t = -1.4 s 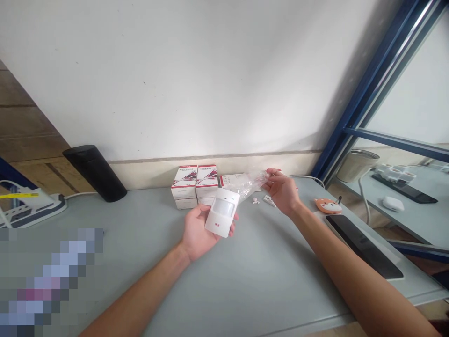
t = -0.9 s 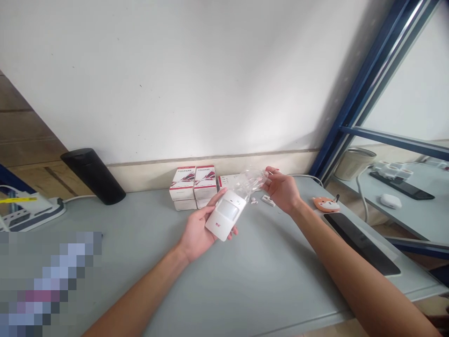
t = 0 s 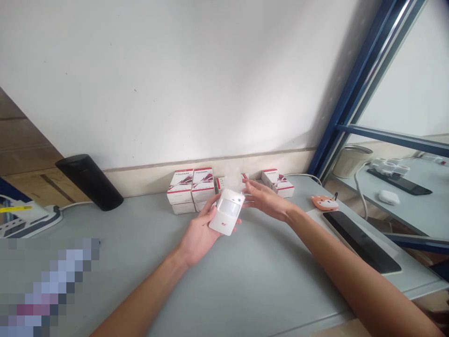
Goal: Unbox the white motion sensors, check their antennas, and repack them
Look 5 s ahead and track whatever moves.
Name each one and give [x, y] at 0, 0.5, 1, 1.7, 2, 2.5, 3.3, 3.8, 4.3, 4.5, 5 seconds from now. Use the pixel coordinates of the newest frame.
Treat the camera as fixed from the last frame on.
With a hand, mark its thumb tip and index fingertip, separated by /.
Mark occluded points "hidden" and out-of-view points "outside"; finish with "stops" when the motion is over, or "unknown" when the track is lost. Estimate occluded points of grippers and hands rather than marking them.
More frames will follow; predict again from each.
white motion sensor: [227, 213] [229, 207] [230, 208] [226, 208] [225, 208] [207, 195] [208, 196] [218, 195] [221, 201] [218, 203] [217, 199]
clear plastic bag: [234, 183] [226, 179] [230, 202] [226, 204] [225, 204] [210, 196] [214, 196] [221, 195] [223, 200] [220, 202] [219, 200]
left hand: [218, 204]/[223, 193] [221, 205]/[222, 198] [230, 221]/[230, 205] [227, 211]/[226, 199] [230, 220]/[228, 206] [207, 193]/[208, 183] [215, 201]/[204, 180] [216, 206]/[202, 180] [219, 211]/[215, 194] [217, 205]/[209, 191] [200, 202]/[214, 200]
right hand: [246, 183]/[237, 179] [234, 208]/[230, 197] [235, 225]/[229, 212] [228, 230]/[222, 214] [226, 231]/[223, 217] [232, 197]/[236, 204] [237, 187]/[234, 195] [238, 191]/[242, 193] [239, 190]/[244, 195] [236, 193]/[243, 199] [234, 198]/[239, 202]

